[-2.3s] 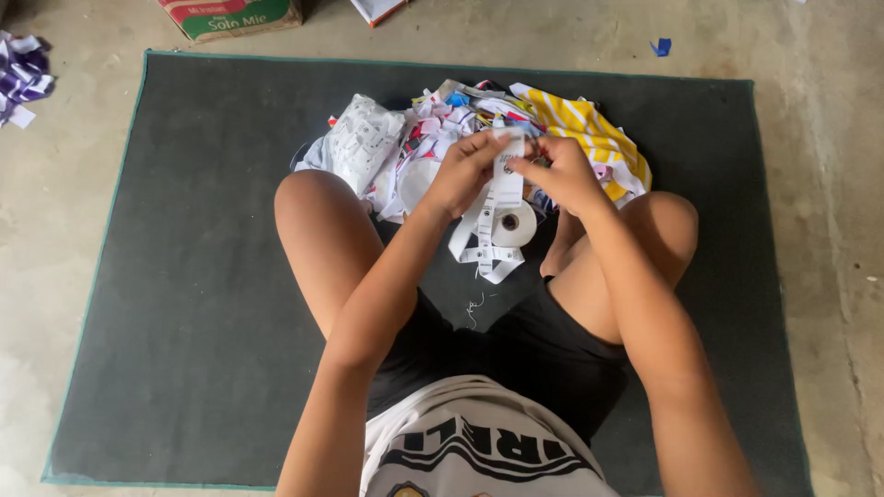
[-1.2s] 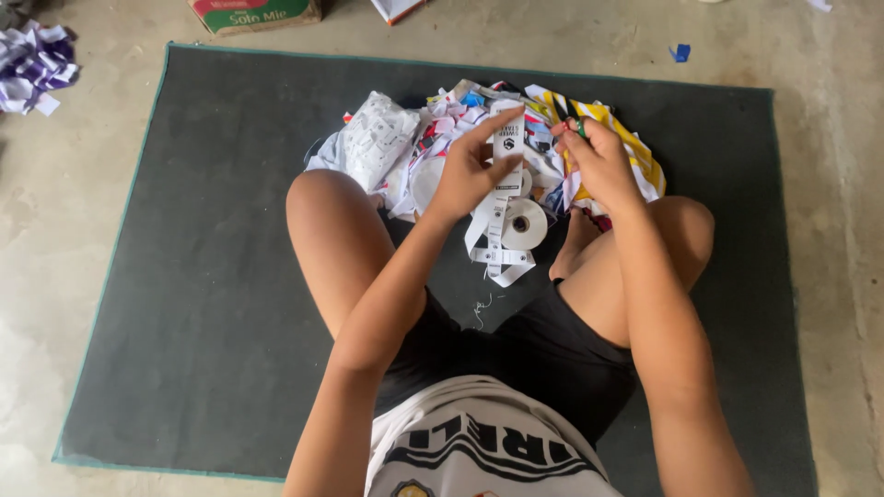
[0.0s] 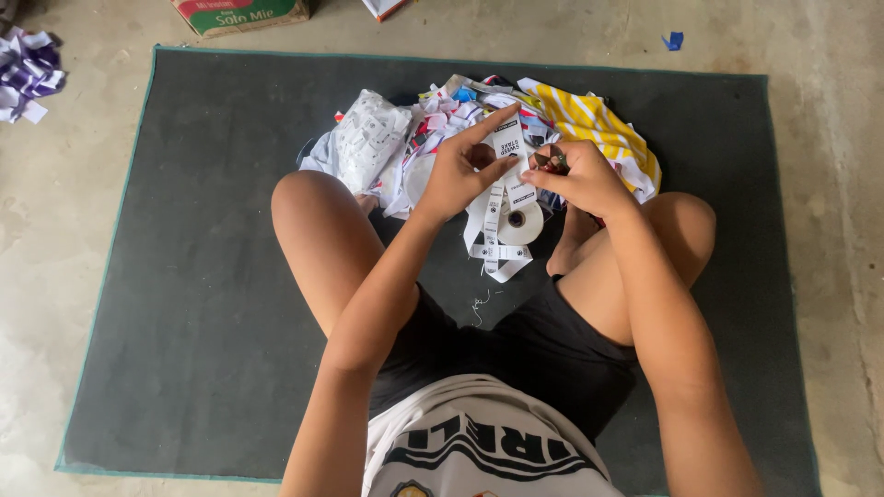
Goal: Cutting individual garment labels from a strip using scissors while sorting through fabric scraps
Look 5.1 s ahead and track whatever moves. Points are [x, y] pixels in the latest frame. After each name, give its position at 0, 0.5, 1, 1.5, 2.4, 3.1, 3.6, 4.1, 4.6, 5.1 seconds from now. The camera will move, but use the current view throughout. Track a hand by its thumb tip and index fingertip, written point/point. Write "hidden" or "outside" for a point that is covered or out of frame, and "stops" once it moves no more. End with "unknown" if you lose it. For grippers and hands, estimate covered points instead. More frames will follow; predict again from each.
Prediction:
left hand: [519, 158]/[518, 95] [521, 168]/[530, 112] [523, 175]/[533, 124] [521, 177]/[531, 125] [521, 176]/[532, 124] [524, 177]/[536, 122] [525, 177]/[537, 123] [525, 177]/[537, 119] [525, 178]/[536, 122] [524, 179]/[536, 127]
right hand: [527, 177]/[528, 171] [553, 146]/[581, 161] [549, 155]/[563, 159] stops

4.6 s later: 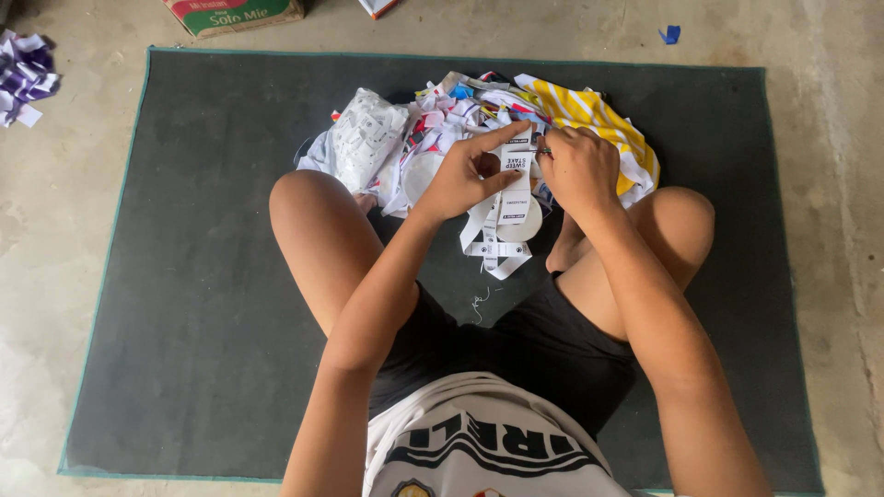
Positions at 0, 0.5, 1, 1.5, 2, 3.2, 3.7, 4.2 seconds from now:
red and green thread snips: [541, 149] [540, 151] [580, 120] [601, 114] [595, 119] [569, 140] [553, 141] [546, 147]
long white printed label strip: [517, 173] [517, 166] [516, 146] [518, 183] [519, 182] [502, 158] [506, 168] [513, 171]
left hand: [520, 175]/[530, 119] [520, 176]/[530, 123] [519, 176]/[529, 121] [472, 169]/[487, 137] [430, 174]/[427, 151] [508, 170]/[501, 94] [518, 165]/[523, 118] [526, 174]/[532, 124]
right hand: [547, 152]/[558, 158] [547, 151]/[554, 160] [543, 135]/[549, 133] [559, 125]/[577, 112] [559, 131]/[573, 121] [534, 144]/[553, 147] [562, 142]/[574, 150] [549, 149]/[558, 152]

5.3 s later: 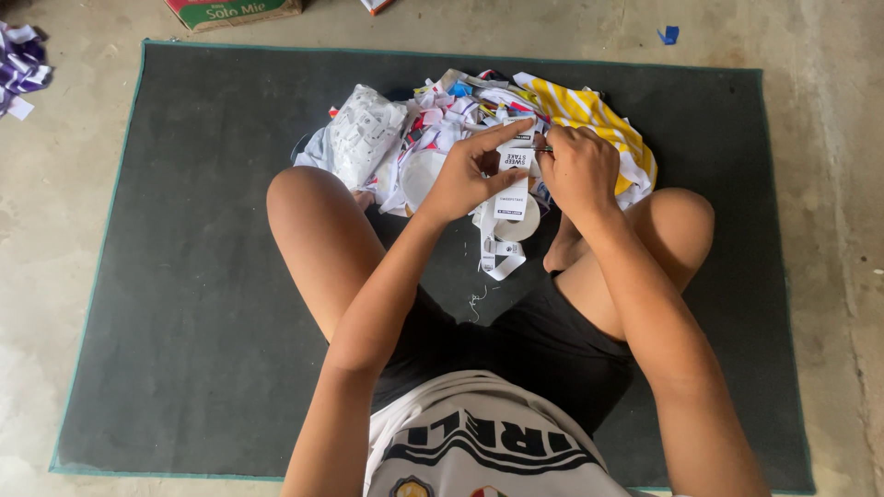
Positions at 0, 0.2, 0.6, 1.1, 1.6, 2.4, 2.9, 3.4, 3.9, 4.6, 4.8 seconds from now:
red and green thread snips: [543, 148] [542, 149] [541, 149] [575, 130] [684, 80] [688, 93] [628, 109] [570, 135] [609, 107] [638, 76] [596, 90]
long white printed label strip: [514, 171] [515, 172] [515, 166] [503, 136] [579, 147] [570, 136] [545, 160] [510, 165] [529, 152] [555, 146] [530, 152]
single white garment label: hidden hidden [514, 188] [503, 177] [525, 250] hidden hidden hidden hidden hidden hidden
left hand: [524, 175]/[531, 121] [527, 178]/[535, 124] [526, 177]/[534, 124] [514, 164]/[516, 107] [538, 241]/[573, 209] [447, 173]/[445, 169] [492, 134]/[482, 118] [516, 134]/[484, 81] [540, 180]/[552, 148] [538, 236]/[562, 197] [524, 196]/[547, 174]
right hand: [548, 143]/[556, 153] [546, 147]/[553, 155] [546, 148]/[552, 154] [545, 134]/[557, 134] [634, 70]/[620, 68] [641, 84]/[625, 86] [581, 116]/[566, 106] [533, 141]/[524, 112] [574, 105]/[557, 86] [605, 65]/[579, 67] [562, 89]/[553, 81]

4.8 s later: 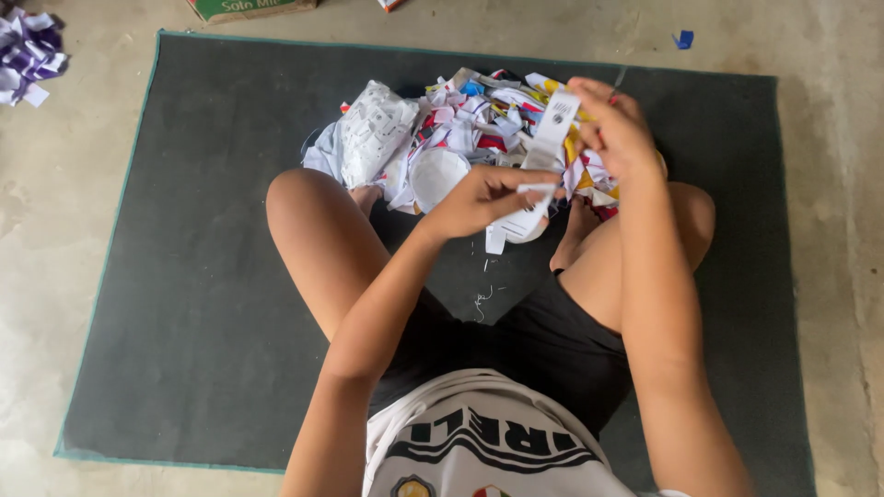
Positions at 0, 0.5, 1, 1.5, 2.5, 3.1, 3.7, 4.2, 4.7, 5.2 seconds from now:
red and green thread snips: [612, 94] [572, 143] [561, 143] [560, 145] [556, 152] stops
long white printed label strip: [544, 155] [509, 178] [518, 175] [519, 170] [522, 179] stops
left hand: [538, 198]/[562, 177] [519, 164]/[521, 123] [526, 165]/[530, 121] [528, 162]/[531, 112] [532, 167]/[534, 118] stops
right hand: [578, 92]/[568, 84] [547, 154]/[563, 162] [554, 145]/[578, 158] [569, 150]/[582, 158] [561, 153]/[571, 161] [562, 152]/[571, 164] [560, 154]/[570, 160] stops

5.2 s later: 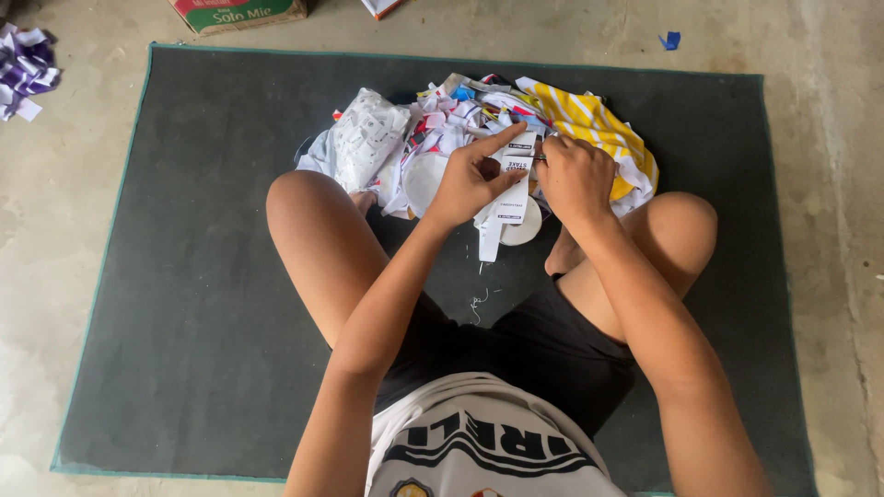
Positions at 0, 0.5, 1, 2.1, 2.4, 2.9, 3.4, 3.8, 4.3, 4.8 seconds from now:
red and green thread snips: [539, 157] [555, 143] [594, 118] [656, 109] [643, 111] [596, 124] [590, 130] [589, 130] [584, 126] [573, 143]
long white printed label strip: [510, 184] [500, 174] [535, 155] [551, 150] [548, 153] [523, 159] [528, 155] [526, 173] [526, 176] [517, 167]
single white garment label: [512, 192] [506, 185] [521, 217] hidden hidden hidden hidden hidden hidden hidden
left hand: [520, 174]/[521, 127] [514, 165]/[514, 113] [532, 200]/[549, 160] [450, 158]/[447, 161] [444, 165]/[440, 166] [522, 138]/[523, 114] [531, 177]/[516, 103] [531, 187]/[539, 131] [526, 184]/[536, 137] [520, 169]/[517, 119]
right hand: [546, 157]/[553, 160] [544, 146]/[559, 152] [574, 116]/[549, 110] [636, 94]/[618, 90] [620, 102]/[604, 97] [573, 125]/[552, 111] [568, 133]/[550, 116] [566, 135]/[548, 115] [560, 135]/[551, 105] [554, 137]/[577, 155]

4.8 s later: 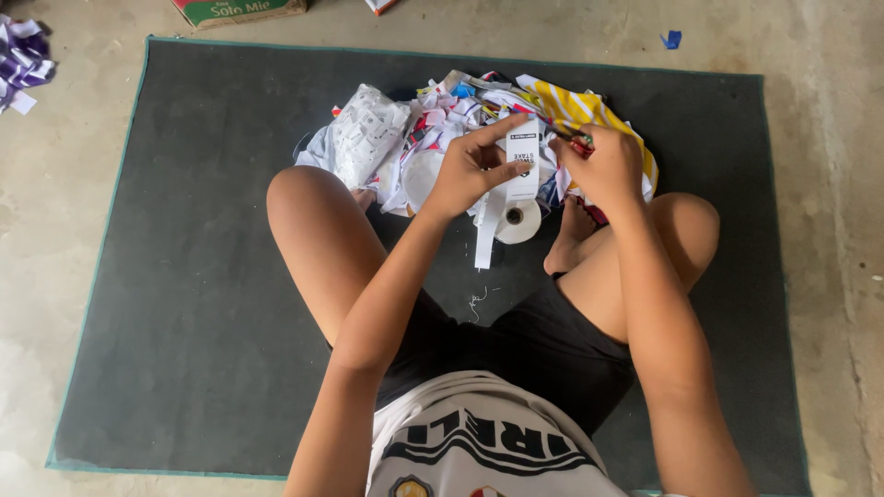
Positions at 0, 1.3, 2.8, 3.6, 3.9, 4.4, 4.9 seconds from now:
red and green thread snips: [576, 142] [549, 157] [546, 157] [545, 158] [544, 157] [582, 132] [611, 120]
long white printed label strip: [519, 166] [520, 174] [520, 175] [520, 175] [505, 179] [499, 180] [557, 145]
single white garment label: hidden hidden hidden hidden [521, 189] [517, 181] [532, 226]
left hand: [523, 168]/[520, 117] [521, 176]/[523, 128] [526, 176]/[528, 122] [526, 177]/[529, 124] [523, 178]/[526, 129] [518, 172]/[517, 120] [545, 221]/[564, 165]
right hand: [557, 136]/[580, 155] [551, 159]/[561, 166] [557, 157]/[562, 163] [555, 155]/[560, 164] [554, 154]/[558, 164] [551, 131]/[565, 126] [604, 104]/[578, 97]

